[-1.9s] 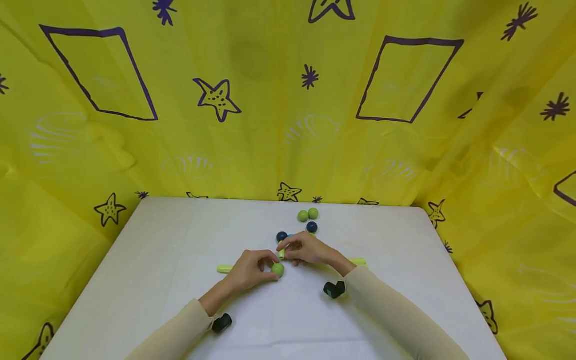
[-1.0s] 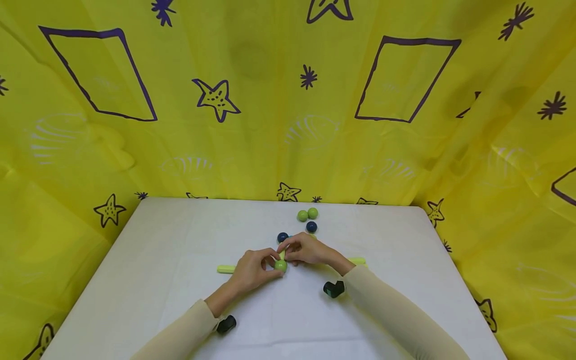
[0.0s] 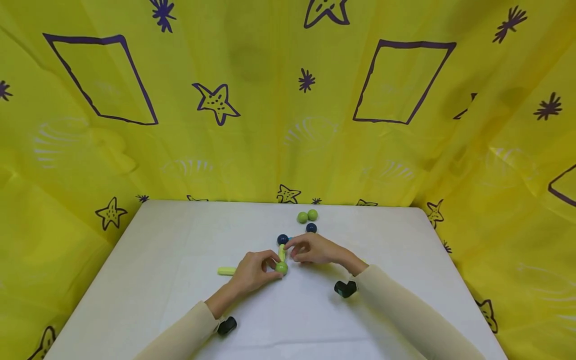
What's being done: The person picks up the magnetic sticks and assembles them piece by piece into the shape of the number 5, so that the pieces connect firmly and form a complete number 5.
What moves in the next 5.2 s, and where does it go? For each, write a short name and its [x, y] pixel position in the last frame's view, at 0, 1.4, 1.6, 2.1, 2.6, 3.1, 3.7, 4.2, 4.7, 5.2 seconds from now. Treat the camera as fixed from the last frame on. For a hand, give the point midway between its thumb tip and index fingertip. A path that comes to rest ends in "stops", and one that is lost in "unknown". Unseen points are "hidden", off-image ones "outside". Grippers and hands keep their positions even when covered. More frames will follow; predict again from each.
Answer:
light green magnetic stick: [357, 262] [357, 262] [354, 262] [354, 262] [352, 257] [349, 251] [343, 253] [324, 257] [307, 266] [299, 268]
right hand: [294, 255] [354, 257] [356, 262] [355, 263] [353, 258] [352, 252] [346, 254] [327, 257] [309, 265] [300, 268]

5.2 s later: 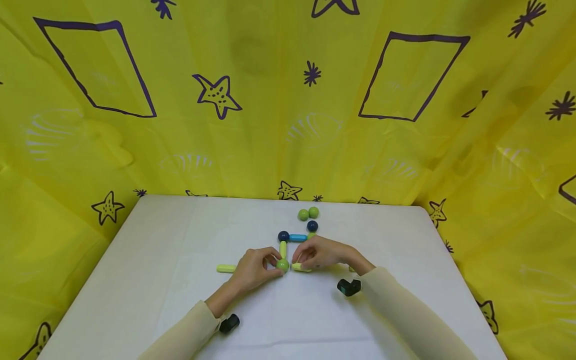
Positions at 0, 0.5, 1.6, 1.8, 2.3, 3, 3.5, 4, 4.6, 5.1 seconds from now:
right hand: [301, 266] [299, 267] [299, 266] [300, 266] [310, 254] [323, 234] [320, 224] stops

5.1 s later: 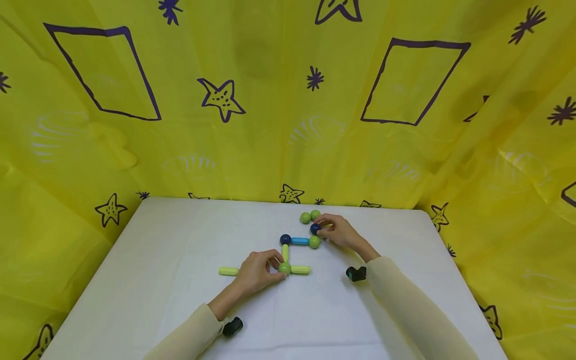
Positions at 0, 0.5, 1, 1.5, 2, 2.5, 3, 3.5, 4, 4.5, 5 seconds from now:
dark blue magnetic ball: [315, 229] [327, 232] [330, 247] [322, 261] [319, 262] stops
right hand: [320, 229] [331, 233] [335, 250] [327, 263] [324, 265] [321, 264] [321, 264] [336, 258] [358, 266] [360, 273] [360, 272]

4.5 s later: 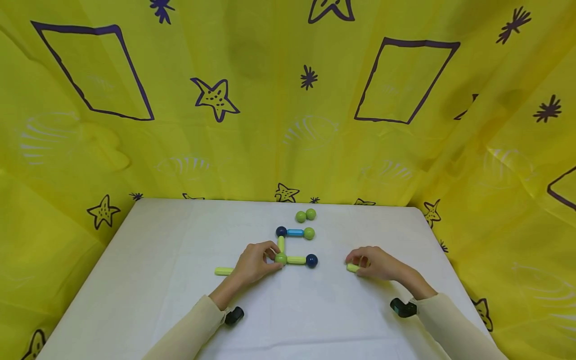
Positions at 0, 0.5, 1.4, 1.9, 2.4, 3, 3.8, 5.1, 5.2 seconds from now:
light green magnetic stick: [355, 268] [355, 268] [353, 268] [350, 270] [334, 277] [320, 275] [316, 275] stops
right hand: [355, 270] [355, 269] [356, 268] [351, 267] [335, 274] [322, 273] [318, 273] stops

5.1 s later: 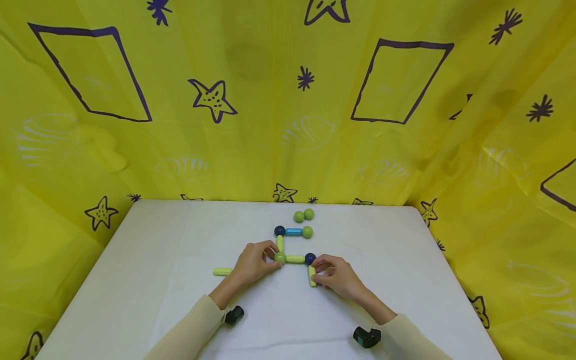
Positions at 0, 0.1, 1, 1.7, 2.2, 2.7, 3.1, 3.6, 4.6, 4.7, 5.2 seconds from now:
green magnetic ball: [309, 214] [309, 214] [309, 214] [309, 214] [308, 214] [309, 215] [319, 219] [329, 237] [326, 284] [325, 286] [319, 289]
right hand: [316, 274] [316, 275] [324, 229] [315, 214] [313, 216] [313, 216] [322, 219] [334, 237] [330, 285] [329, 287] [324, 290]

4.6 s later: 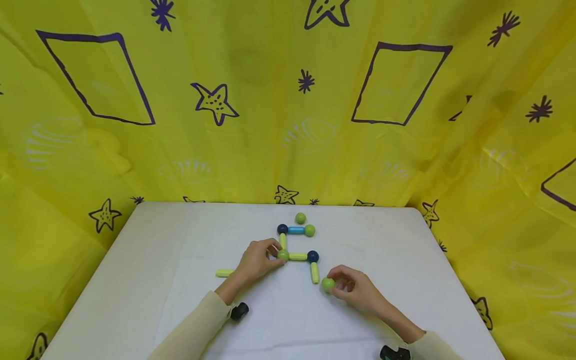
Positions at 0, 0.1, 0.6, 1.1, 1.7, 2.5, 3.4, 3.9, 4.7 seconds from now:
left hand: [287, 257] [288, 257] [287, 257] [287, 255] [312, 262] [321, 279] stops

